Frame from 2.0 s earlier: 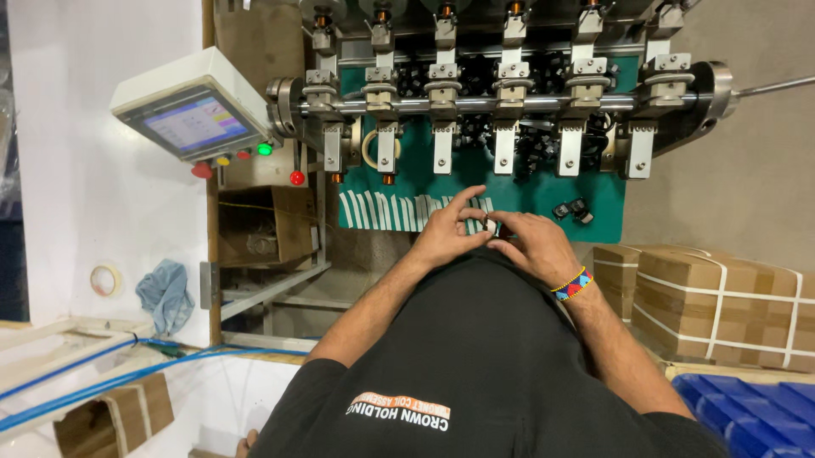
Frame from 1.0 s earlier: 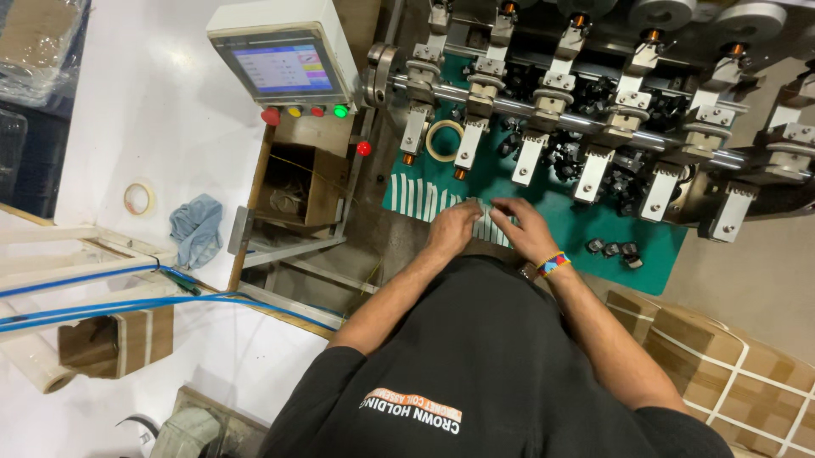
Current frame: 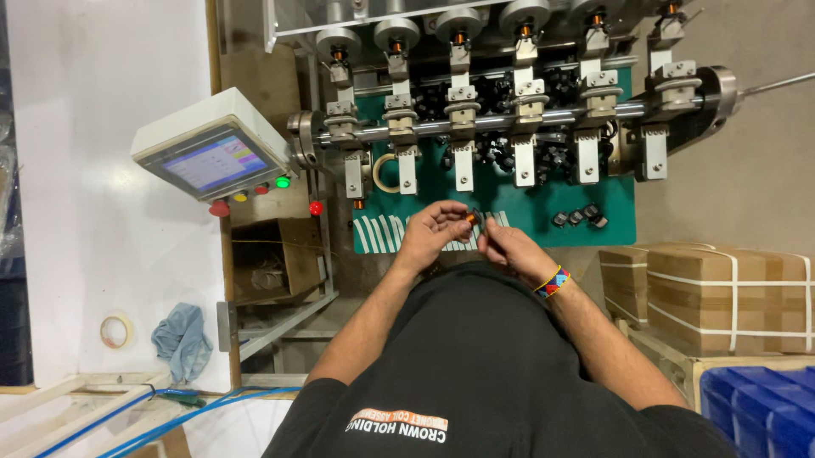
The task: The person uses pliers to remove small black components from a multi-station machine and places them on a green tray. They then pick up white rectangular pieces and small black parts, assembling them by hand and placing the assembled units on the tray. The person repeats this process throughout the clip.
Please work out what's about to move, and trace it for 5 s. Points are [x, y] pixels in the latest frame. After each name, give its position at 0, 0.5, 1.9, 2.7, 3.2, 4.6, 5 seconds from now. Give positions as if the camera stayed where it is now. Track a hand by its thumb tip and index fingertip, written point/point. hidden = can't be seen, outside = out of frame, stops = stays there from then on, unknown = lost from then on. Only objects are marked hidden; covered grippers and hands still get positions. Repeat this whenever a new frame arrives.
copper coil on black bobbin: [472, 218] [510, 230] [460, 231] [492, 222] [485, 237] [552, 214] [554, 217]
white tape strip: hidden [530, 232] [480, 262] [500, 230] [481, 241] hidden hidden
left hand: [464, 224]/[467, 206] [502, 243]/[505, 221] [465, 240]/[455, 217] [492, 229]/[489, 210] [477, 251]/[482, 230] [362, 179]/[346, 168] [413, 221]/[416, 219]
right hand: [493, 220]/[486, 251] [523, 211]/[520, 216] [485, 256]/[484, 246] [519, 247]/[518, 248] [491, 219]/[490, 207] [536, 213]/[544, 200] [431, 231]/[431, 223]

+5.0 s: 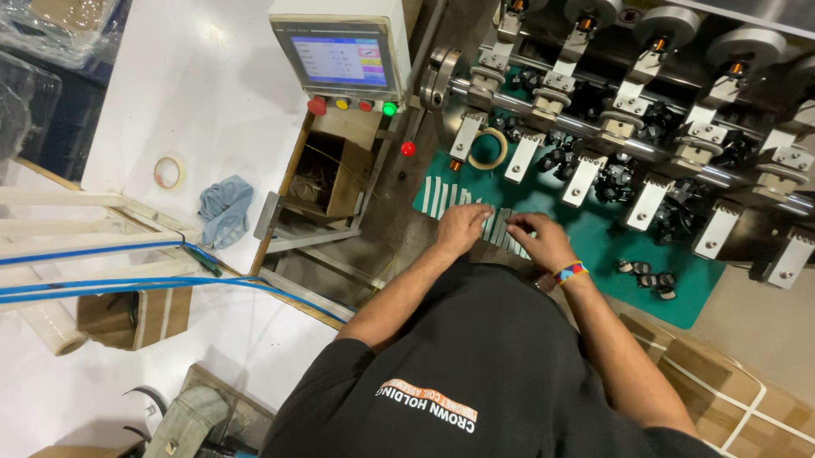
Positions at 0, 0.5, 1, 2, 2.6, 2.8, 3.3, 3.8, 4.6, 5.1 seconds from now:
copper coil on black bobbin: [455, 165] [452, 175] [512, 241] [570, 236] [524, 245] [529, 238] [558, 255] [570, 252] [586, 268] [596, 282]
white tape strip: [565, 251] [565, 251] [565, 251] [565, 251] [567, 256] [535, 270] [549, 278] [568, 263] hidden hidden
left hand: [493, 208]/[495, 206] [450, 209]/[452, 199] [501, 247]/[515, 231] [563, 243]/[559, 226] [522, 258]/[518, 238] [528, 250]/[529, 222] [546, 261]/[562, 245] [546, 248]/[558, 246] [579, 282]/[597, 234] [570, 270]/[566, 243]
right hand: [505, 226]/[507, 217] [456, 158]/[447, 173] [527, 233]/[514, 263] [538, 263]/[528, 271] [565, 232]/[566, 227] [544, 260]/[545, 256] [555, 267]/[564, 254] [586, 261]/[590, 253] [594, 268]/[598, 262] [591, 279]/[599, 276]

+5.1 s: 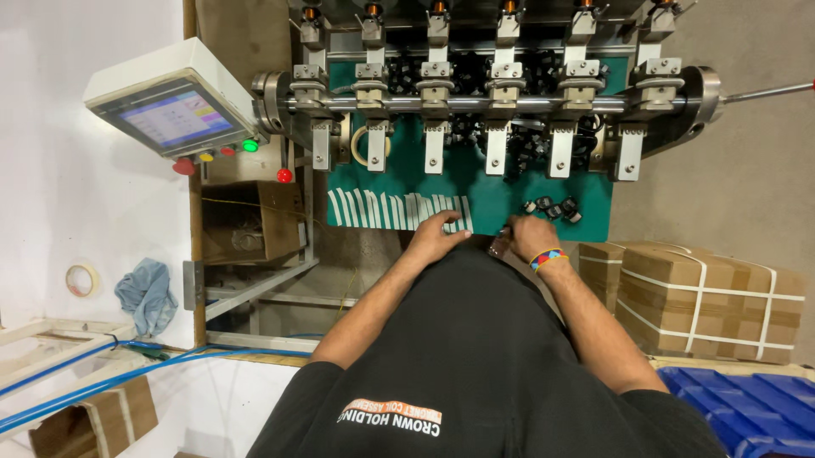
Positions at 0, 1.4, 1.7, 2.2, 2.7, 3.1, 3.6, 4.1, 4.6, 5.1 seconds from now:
copper coil on black bobbin: [507, 230] [544, 177] hidden hidden hidden hidden hidden hidden hidden hidden
handful of black bobbins: hidden hidden hidden [438, 167] [449, 199] [459, 200] [485, 226] [513, 229] [525, 242] [508, 231]
empty black bobbin: hidden hidden hidden hidden hidden hidden hidden [570, 215] [573, 221] [615, 191]
left hand: [476, 229]/[465, 206] [460, 151]/[446, 118] [458, 159]/[447, 130] [442, 125]/[456, 130] [457, 167]/[477, 177] [473, 164]/[480, 181] [498, 193]/[510, 212] [527, 203]/[539, 209] [547, 205]/[554, 219] [519, 207]/[520, 199]
right hand: [501, 229]/[509, 224] [524, 287]/[525, 285] [534, 293]/[534, 291] [540, 287]/[543, 286] [520, 258]/[525, 255] [497, 227]/[503, 214] [505, 219]/[515, 208] [540, 213]/[550, 198] [556, 231]/[564, 214] [609, 181]/[595, 178]

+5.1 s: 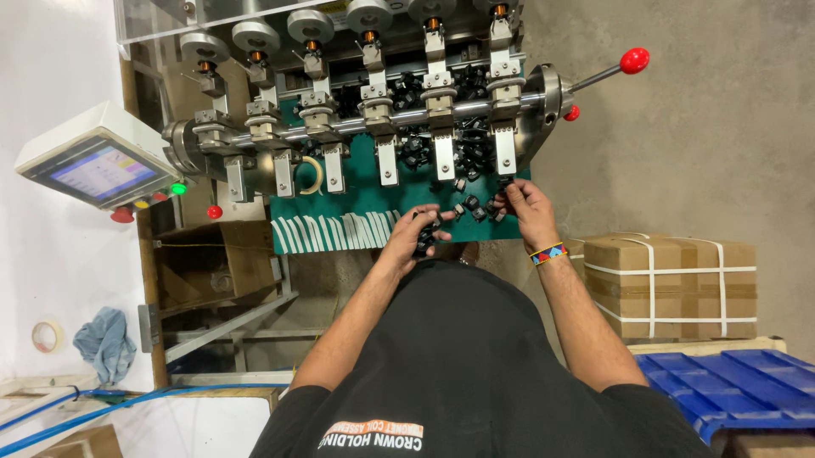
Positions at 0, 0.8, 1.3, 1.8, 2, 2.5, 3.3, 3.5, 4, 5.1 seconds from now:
handful of black bobbins: [428, 237] [434, 234] [420, 243] [396, 223] [386, 222] [382, 229] [358, 235] [361, 234] [329, 253] hidden
empty black bobbin: hidden [472, 202] [457, 204] [449, 188] stops
empty black bobbin: hidden hidden hidden hidden hidden [395, 217] [398, 193] stops
left hand: [432, 213]/[437, 205] [446, 215]/[445, 203] [432, 214]/[433, 204] [409, 225]/[408, 211] [405, 222]/[400, 203] [402, 225]/[401, 206] [371, 235]/[365, 217] [372, 231]/[362, 204] [334, 213]/[344, 215] [315, 222]/[313, 206]
right hand: [506, 177]/[498, 175] [483, 196]/[471, 193] [455, 209]/[456, 200] [449, 185]/[452, 183] [451, 186]/[454, 184] [403, 218]/[397, 218] [403, 185]/[404, 187] [387, 202]/[385, 200] [357, 200]/[359, 199] [312, 207]/[313, 208]

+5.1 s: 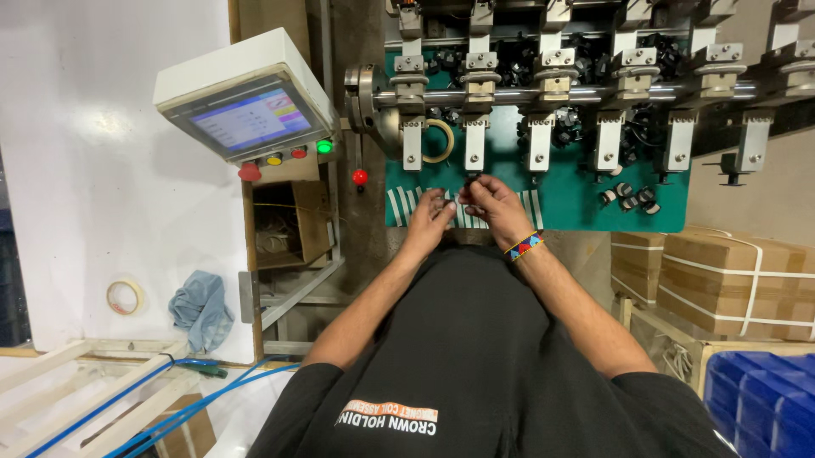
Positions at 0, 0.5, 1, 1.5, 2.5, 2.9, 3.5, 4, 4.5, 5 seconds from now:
empty black bobbin: hidden hidden [502, 173] [432, 205] [412, 176] stops
bunch of taped coils: [630, 198] [630, 198] [630, 198] [630, 198] [630, 198] [630, 198] [628, 196] [619, 182] [621, 195] [621, 192]
left hand: [463, 196]/[451, 176] [464, 220]/[464, 215] [455, 216]/[453, 205] [435, 216]/[433, 188] [433, 234]/[425, 226] [435, 242]/[423, 233] [413, 266]/[406, 276] [463, 255]/[453, 254] [473, 308]/[468, 308] [470, 293]/[467, 290]
right hand: [472, 179]/[465, 179] [463, 194]/[469, 179] [492, 165]/[489, 154] [429, 208]/[426, 204] [412, 170]/[409, 175] [414, 195]/[410, 185] [580, 200]/[603, 165] [589, 193]/[597, 166] [602, 208]/[610, 180] [601, 206]/[607, 183]

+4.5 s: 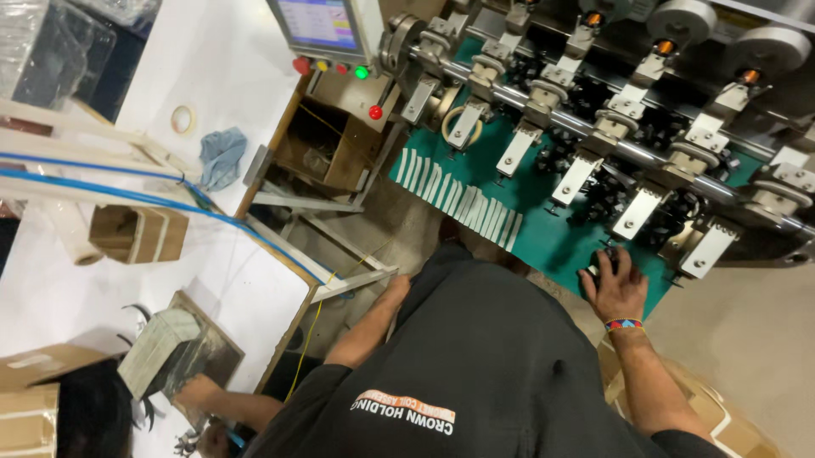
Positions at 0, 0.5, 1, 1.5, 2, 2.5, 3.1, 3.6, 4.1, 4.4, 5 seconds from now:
bunch of taped coils: [604, 268] [604, 266] [601, 261] [595, 251] [486, 218] [476, 256] [275, 272] [249, 282] [219, 281] [226, 273] hidden
roll of masking tape: [461, 126] [461, 126] [461, 126] [461, 126] [461, 126] [461, 126] [461, 126] [461, 126] [463, 123] [465, 138] [468, 184]
left hand: [418, 288]/[417, 288] [426, 276]/[426, 275] [419, 270]/[423, 265] [435, 252]/[428, 247] [471, 195]/[505, 191] [491, 215]/[509, 222] [287, 256]/[269, 256] [261, 267]/[241, 268] [243, 235]/[226, 237] [297, 204]/[280, 196] [416, 198]/[419, 187]
right hand: [578, 269]/[598, 247] [578, 267]/[594, 248] [577, 262]/[591, 245] [576, 244]/[592, 233] [479, 219]/[486, 201] [498, 240]/[509, 221] [528, 279]/[529, 263] [486, 219]/[488, 203] [475, 141]/[470, 118] [468, 139]/[472, 135] [453, 196]/[465, 187]

